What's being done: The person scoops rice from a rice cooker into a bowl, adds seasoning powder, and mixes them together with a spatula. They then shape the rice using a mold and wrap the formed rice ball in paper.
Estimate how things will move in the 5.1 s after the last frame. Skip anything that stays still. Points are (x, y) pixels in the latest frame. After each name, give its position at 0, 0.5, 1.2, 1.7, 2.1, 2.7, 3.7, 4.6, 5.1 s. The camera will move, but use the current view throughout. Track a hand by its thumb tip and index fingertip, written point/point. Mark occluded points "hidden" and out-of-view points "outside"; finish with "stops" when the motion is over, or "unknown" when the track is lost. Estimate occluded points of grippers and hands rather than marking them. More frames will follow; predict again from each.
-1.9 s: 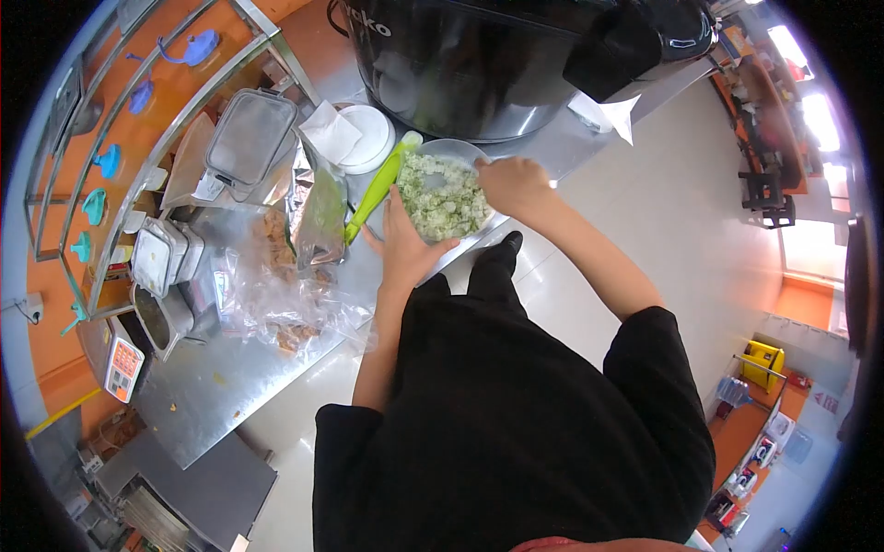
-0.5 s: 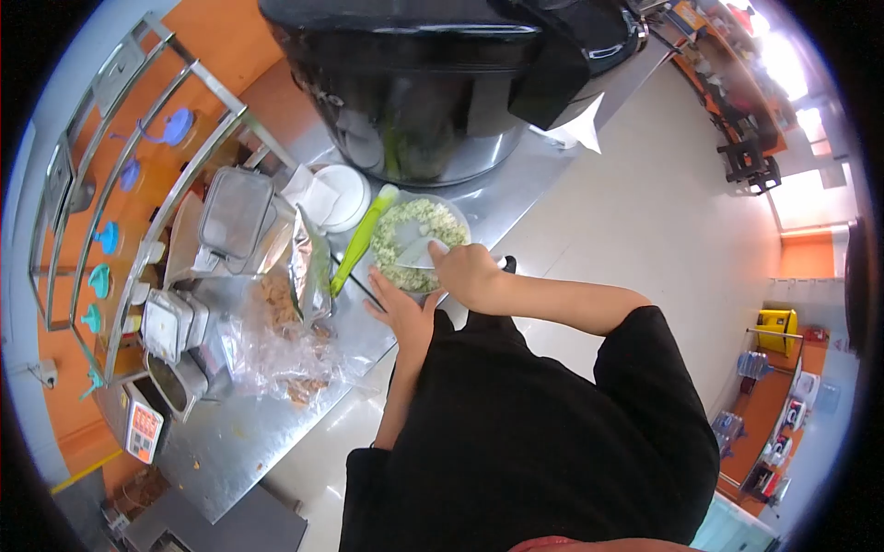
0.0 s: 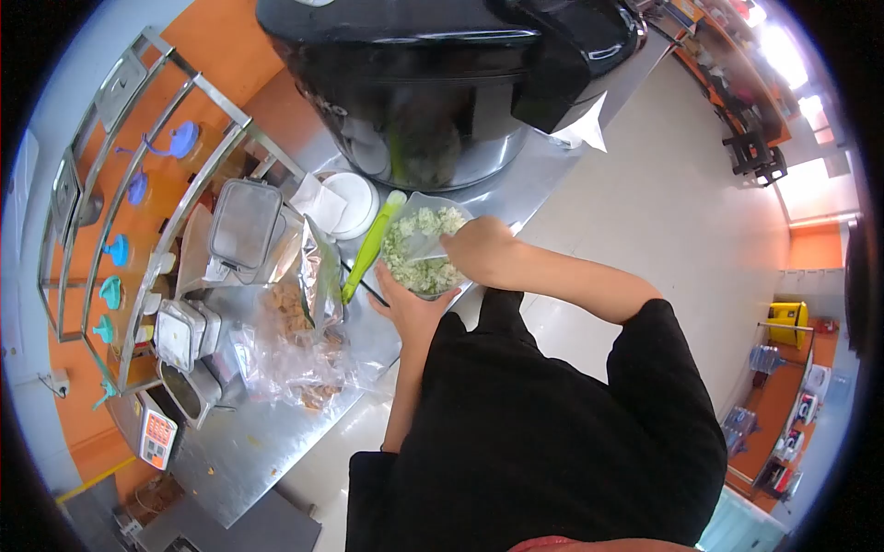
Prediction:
clear plastic mixing bowl: (425, 247) (427, 247) (426, 246) (425, 243) (429, 243) (425, 242) (450, 247) (466, 241) (457, 240)
white rice paddle: (431, 250) (436, 258) (449, 236) (441, 251) (478, 206) (431, 234) (480, 241) (490, 215) (456, 248)
left hand: (459, 290)/(382, 264) (455, 288)/(381, 264) (455, 288)/(383, 264) (453, 288)/(379, 266) (457, 286)/(381, 263) (454, 285)/(382, 260) (372, 255)/(368, 237) (421, 264)/(416, 250) (419, 275)/(419, 257)
right hand: (473, 269)/(455, 245) (450, 227)/(438, 214) (466, 227)/(477, 226) (460, 251)/(469, 244) (484, 213)/(498, 212) (462, 237)/(461, 230) (498, 249)/(509, 248) (512, 238)/(514, 227) (477, 264)/(486, 257)

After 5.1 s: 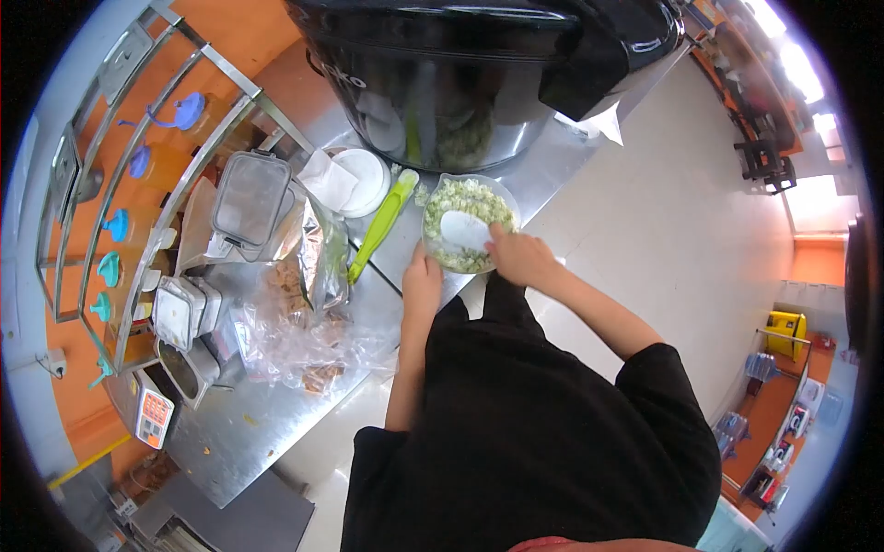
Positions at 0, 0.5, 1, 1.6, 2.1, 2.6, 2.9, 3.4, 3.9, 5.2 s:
clear plastic mixing bowl: (470, 224) (461, 234) (455, 237) (448, 232) (447, 236) (444, 234) (447, 234) (442, 234) (448, 241) (448, 241)
white rice paddle: (470, 232) (451, 249) (472, 208) (463, 250) (475, 259) (457, 249) (437, 253) (444, 229) (490, 197) (527, 185)
white wrapping paper sheet: (599, 126) (599, 126) (599, 126) (599, 126) (599, 126) (599, 126) (599, 126) (599, 126) (599, 126) (576, 82)
clear plastic tub with blue scoop: hidden hidden hidden hidden hidden hidden hidden hidden (604, 46) (633, 42)
left hand: (429, 257)/(430, 239) (419, 262)/(419, 242) (416, 268)/(410, 246) (406, 261)/(403, 242) (403, 263)/(400, 241) (400, 264)/(401, 244) (401, 263)/(403, 247) (398, 260)/(394, 243) (388, 267)/(374, 250) (565, 104)/(560, 103)
right hand: (490, 249)/(500, 243) (484, 270)/(480, 245) (505, 240)/(501, 215) (502, 268)/(466, 235) (504, 266)/(478, 239) (487, 266)/(472, 245) (466, 273)/(473, 265) (474, 266)/(470, 234) (514, 207)/(513, 202) (663, 67)/(667, 61)

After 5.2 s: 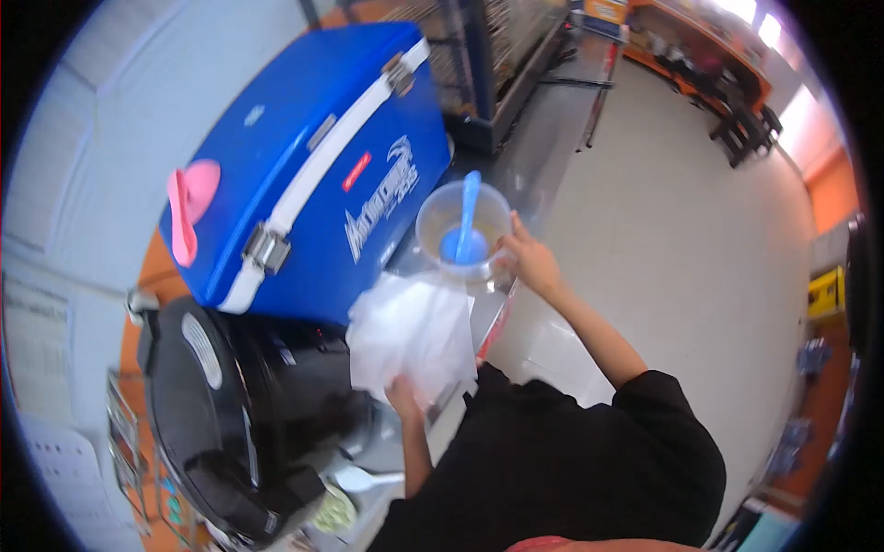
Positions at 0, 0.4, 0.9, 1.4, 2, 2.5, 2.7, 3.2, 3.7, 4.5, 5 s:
clear plastic mixing bowl: (331, 511) (331, 511) (331, 511) (331, 511) (331, 511) (331, 511) (331, 511) (349, 526) (401, 482) (402, 382) (402, 377)
white wrapping paper sheet: (412, 335) (435, 320) (487, 319) (429, 327) (411, 332) stops
clear plastic tub with blue scoop: (464, 230) (482, 175) stops
pink rice mold scoop: (191, 204) (191, 204) (191, 204) (191, 204) (191, 204) (191, 204) (190, 219) (236, 231) (392, 422) (416, 353) (410, 367)
left hand: (401, 375)/(401, 369) (408, 348)/(409, 344) (456, 330)/(447, 315) (377, 348)/(369, 352) (417, 357)/(390, 348) (355, 536)/(361, 547) (350, 530)/(368, 542) (370, 537)/(367, 532) (408, 514)/(407, 496) (368, 398)/(378, 380) (372, 395)/(381, 371)
right hand: (501, 263)/(505, 247) (520, 194)/(522, 168) (535, 277)/(474, 259) (452, 261)/(440, 244) (441, 318)/(424, 294) (196, 180)/(193, 153) (159, 218)/(161, 179) (242, 258)/(227, 214) (391, 419)/(368, 410) (430, 350)/(406, 331) (424, 367)/(410, 344)

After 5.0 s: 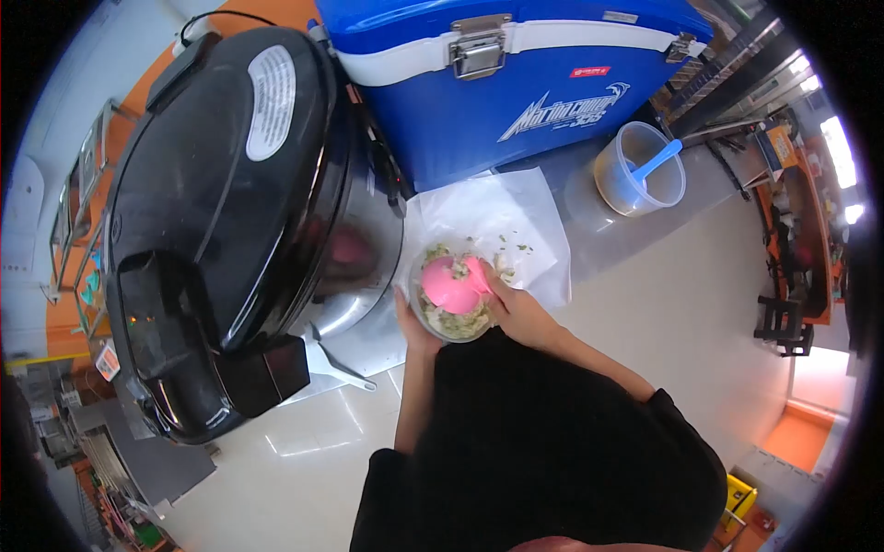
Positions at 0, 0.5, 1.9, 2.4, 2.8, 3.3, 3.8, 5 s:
clear plastic mixing bowl: (454, 291) (454, 282) (471, 240) (471, 240) (470, 241) (505, 229) (507, 209) (426, 300)
pink rice mold scoop: (460, 283) (518, 234) (549, 227) (574, 218) (573, 212) (580, 214) (576, 219) (577, 178)
left hand: (405, 287)/(428, 267) (408, 293)/(423, 269) (481, 330)/(467, 332) (477, 297)/(477, 288) (440, 271)/(423, 263) (472, 247)/(485, 227) (484, 233)/(481, 220) (403, 340)/(374, 327)
right hand: (488, 298)/(487, 263) (538, 250)/(538, 223) (560, 251)/(567, 245) (585, 227)/(573, 236) (583, 227)/(581, 214) (592, 232)/(592, 211) (589, 238)/(594, 222) (544, 247)/(531, 256)

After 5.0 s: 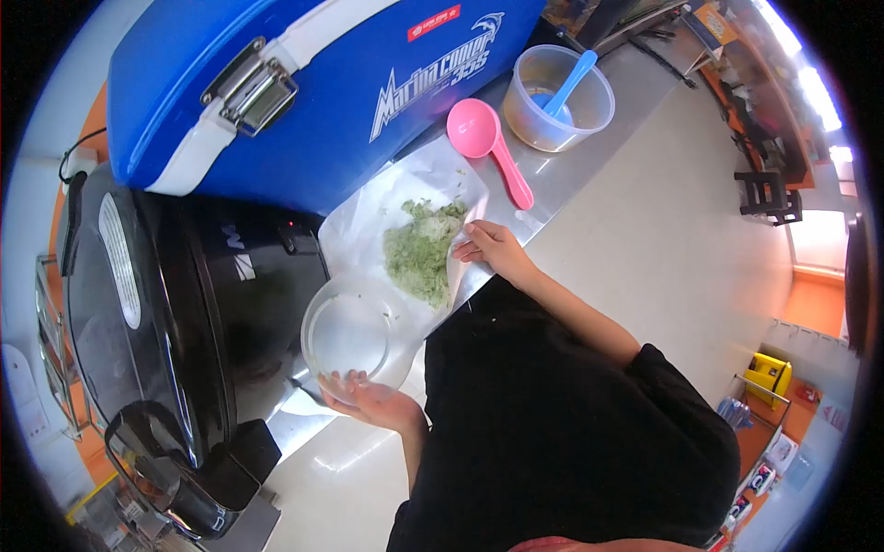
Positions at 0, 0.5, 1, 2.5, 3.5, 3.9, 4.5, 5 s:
clear plastic mixing bowl: (356, 335) (507, 189) (635, 112) (670, 68) stops
white wrapping paper sheet: (407, 235) (386, 264) stops
left hand: (350, 380)/(323, 375) (481, 211)/(460, 192) (628, 113)/(615, 110) (736, 9)/(742, 7) unknown
right hand: (466, 227)/(458, 238) (578, 175)/(558, 174) unknown

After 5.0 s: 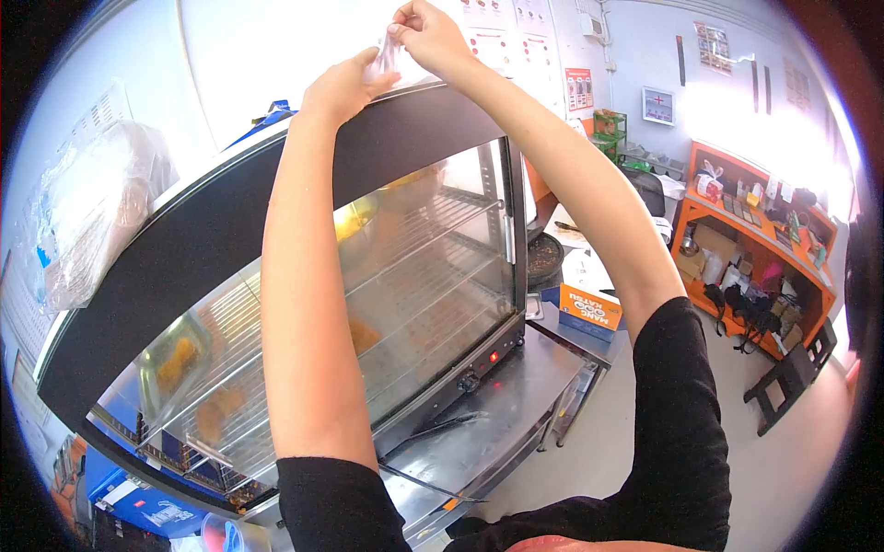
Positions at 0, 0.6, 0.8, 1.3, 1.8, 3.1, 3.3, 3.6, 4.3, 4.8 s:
clear disposable plastic glove: (385, 58) (547, 89) (582, 192) (551, 267) (579, 253) (519, 366) (500, 385) (451, 446) outside hidden
left hand: (392, 78)/(374, 55) (457, 114)/(449, 89) (545, 254)/(535, 221) (550, 283)/(539, 258) (559, 196)/(524, 223) (503, 394)/(508, 373) (486, 415)/(486, 392) (485, 511)/(490, 511) outside unknown
right hand: (392, 24)/(399, 21) (632, 5)/(629, 6) (634, 94)/(634, 81) (562, 219)/(552, 213) (660, 189)/(646, 187) (594, 380)/(579, 360) (542, 439)/(525, 428) (491, 464)/(495, 460) outside outside

